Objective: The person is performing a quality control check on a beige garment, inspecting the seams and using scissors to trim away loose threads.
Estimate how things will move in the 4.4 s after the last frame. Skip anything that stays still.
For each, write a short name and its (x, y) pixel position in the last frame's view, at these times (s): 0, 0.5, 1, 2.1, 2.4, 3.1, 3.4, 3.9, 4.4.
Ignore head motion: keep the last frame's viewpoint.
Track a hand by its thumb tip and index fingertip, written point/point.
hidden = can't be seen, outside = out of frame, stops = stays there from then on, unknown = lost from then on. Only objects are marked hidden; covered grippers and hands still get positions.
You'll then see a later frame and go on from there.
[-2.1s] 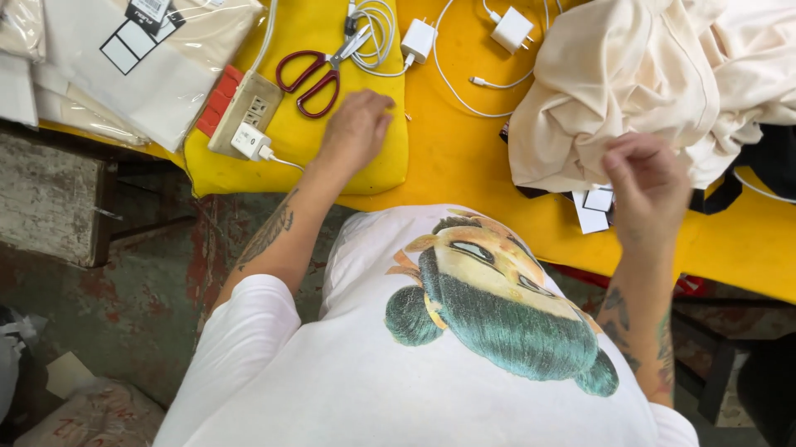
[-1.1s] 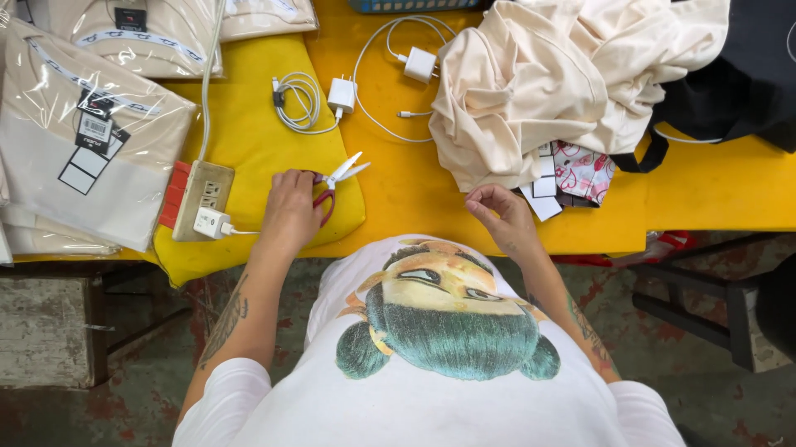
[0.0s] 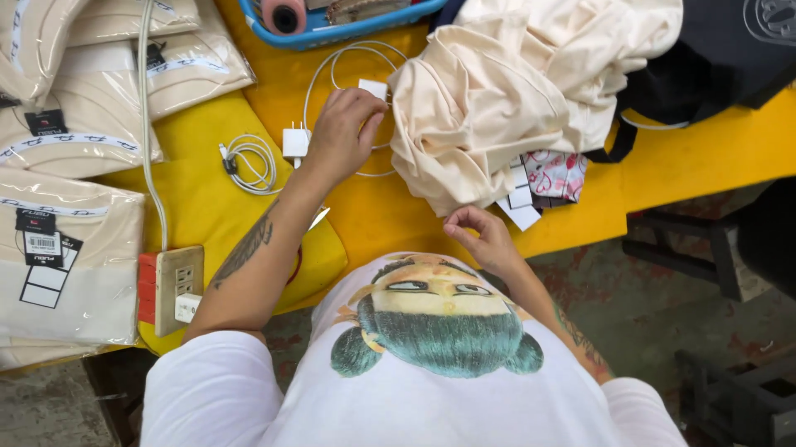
left hand: (383, 113)/(384, 110) (472, 105)/(468, 112) (450, 97)/(447, 99) (459, 120)/(454, 124) (466, 163)/(480, 154) (482, 193)/(481, 185) (435, 211)/(438, 209) (407, 218)/(413, 209) (386, 202)/(387, 194)
right hand: (446, 229)/(449, 230) (492, 222)/(495, 225) (492, 159)/(498, 163) (507, 193)/(514, 188) (516, 231)/(520, 231) (511, 226)/(516, 225) (450, 220)/(450, 220) (414, 240)/(418, 234) (411, 232)/(414, 228)

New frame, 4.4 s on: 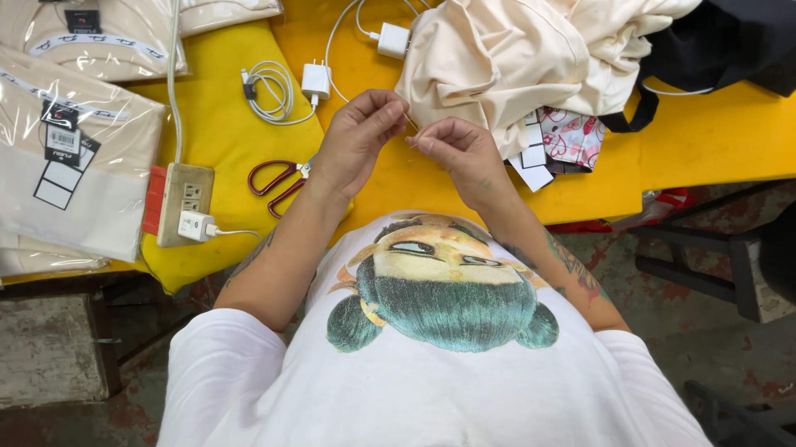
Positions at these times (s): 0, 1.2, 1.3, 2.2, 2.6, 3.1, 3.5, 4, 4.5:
needle with thin pale thread: (410, 123) (382, 125) (379, 125) (372, 127) hidden hidden hidden hidden hidden
left hand: (398, 105)/(400, 100) (369, 122)/(378, 127) (371, 128)/(379, 134) (363, 136)/(366, 130) (372, 126)/(376, 120) (370, 110)/(377, 109) stops
right hand: (420, 140)/(423, 138) (397, 135)/(401, 128) (383, 138)/(387, 131) (379, 123)/(379, 115) stops

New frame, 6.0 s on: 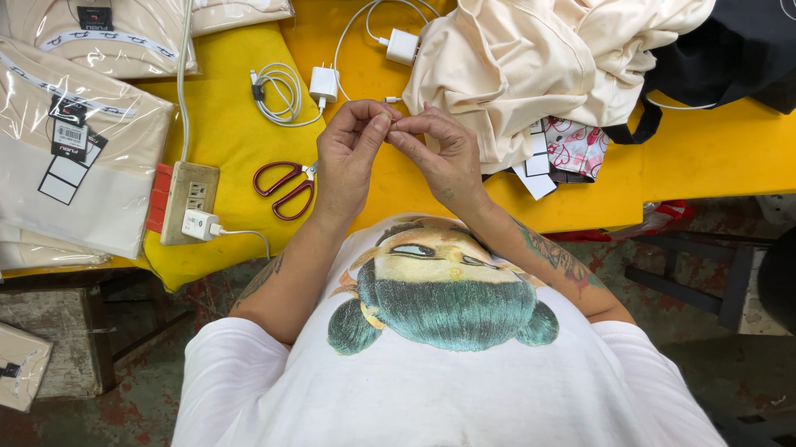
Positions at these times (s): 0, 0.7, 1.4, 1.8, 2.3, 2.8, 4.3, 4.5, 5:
beige garment: (541, 66) (541, 66) (541, 66) (541, 66) (541, 66) (541, 66) (541, 66) (541, 66) (540, 82)
needle with thin pale thread: hidden hidden hidden hidden (387, 123) hidden (450, 113) (467, 103) hidden
left hand: (385, 117)/(390, 115) (388, 117)/(392, 115) (387, 126)/(389, 111) (389, 118)/(393, 116) (362, 115)/(365, 111) (415, 107)/(417, 80) (409, 85)/(409, 78) (432, 70)/(433, 66) (464, 96)/(471, 93)
right hand: (391, 134)/(392, 126) (392, 133)/(393, 125) (394, 133)/(393, 127) (392, 135)/(391, 129) (407, 122)/(407, 122) (422, 118)/(429, 125) (495, 106)/(493, 98) (508, 112)/(516, 107) (571, 100)/(586, 95)

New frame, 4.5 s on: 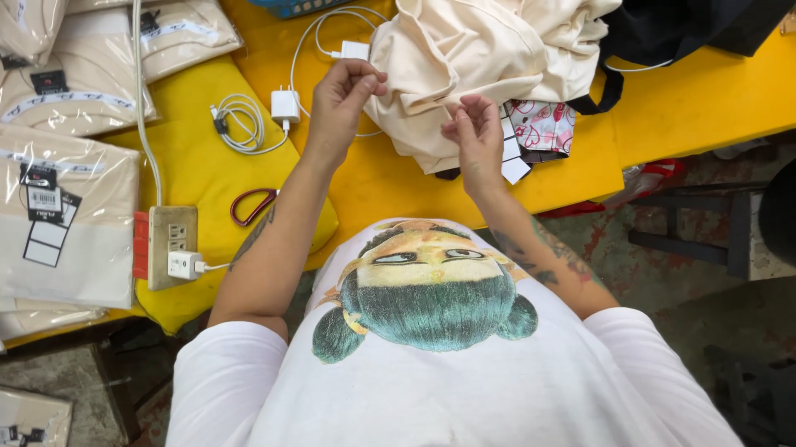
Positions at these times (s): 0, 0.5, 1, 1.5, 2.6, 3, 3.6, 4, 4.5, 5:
beige garment: (479, 62) (485, 74) (481, 65) (470, 77) (486, 73) (490, 78) (507, 82) (511, 79) (487, 88) (476, 95)
left hand: (374, 82)/(374, 79) (413, 100)/(419, 96) (395, 123)/(398, 119) (376, 131)/(379, 127) (438, 91)/(441, 92) (440, 97)/(445, 95) (457, 127)/(462, 125) (448, 136)/(451, 135) (432, 151)/(441, 147) (434, 168)/(442, 164)
right hand: (459, 108)/(467, 101) (523, 85)/(538, 77) (430, 113)/(429, 94) (480, 116)/(471, 108) (456, 115)/(452, 115) (484, 125)/(477, 126) (507, 136)/(488, 130) (479, 155)/(479, 144) (465, 172)/(468, 175) (473, 191)/(474, 193)

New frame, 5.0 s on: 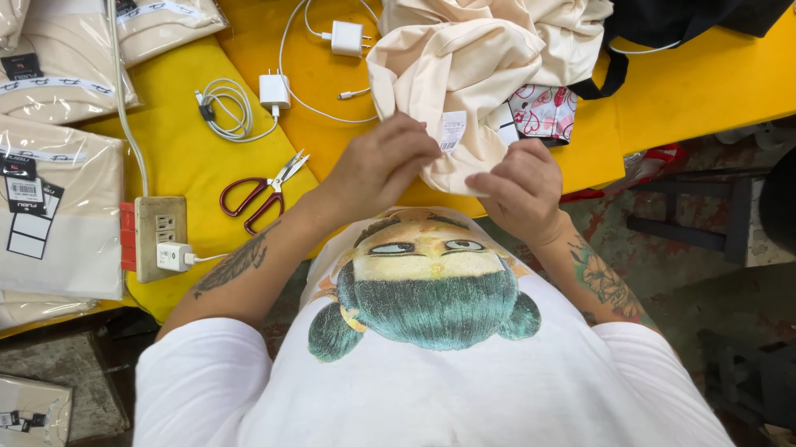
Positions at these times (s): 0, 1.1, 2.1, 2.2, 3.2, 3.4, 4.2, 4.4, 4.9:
beige garment: (473, 77) (469, 91) (469, 96) stops
left hand: (429, 154)/(438, 151) (438, 185)/(445, 185) (431, 183)/(443, 186) (430, 183)/(443, 186) (432, 186)/(447, 189) (428, 186)/(443, 186) stops
right hand: (470, 179)/(471, 181) (467, 202)/(468, 197) (456, 180)/(450, 188) (454, 179)/(448, 187) (448, 181)/(443, 185) (453, 193)/(445, 187) (449, 190)/(445, 187) stops

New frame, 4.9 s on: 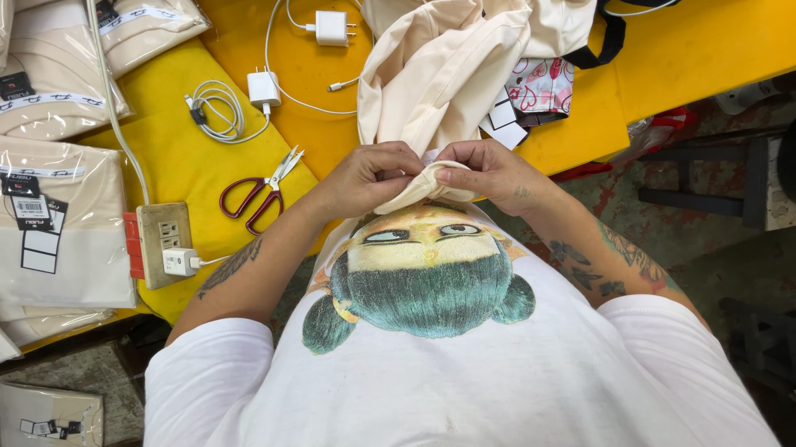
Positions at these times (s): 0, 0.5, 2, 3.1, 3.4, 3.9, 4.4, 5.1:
beige garment: (450, 78) (450, 79) (449, 73) (444, 68) (442, 71) stops
left hand: (415, 180)/(431, 176) (413, 181)/(430, 175) (421, 157)/(426, 156) (386, 166)/(392, 153) (384, 186)/(391, 176) (377, 189)/(385, 182) (370, 190)/(378, 182) (392, 188)/(398, 184)
right hand: (432, 177)/(430, 177) (434, 175)/(431, 175) (436, 146)/(429, 147) (420, 169)/(418, 174) (428, 177)/(428, 181) (437, 171)/(441, 182) (437, 168)/(442, 180) (430, 167)/(435, 160)

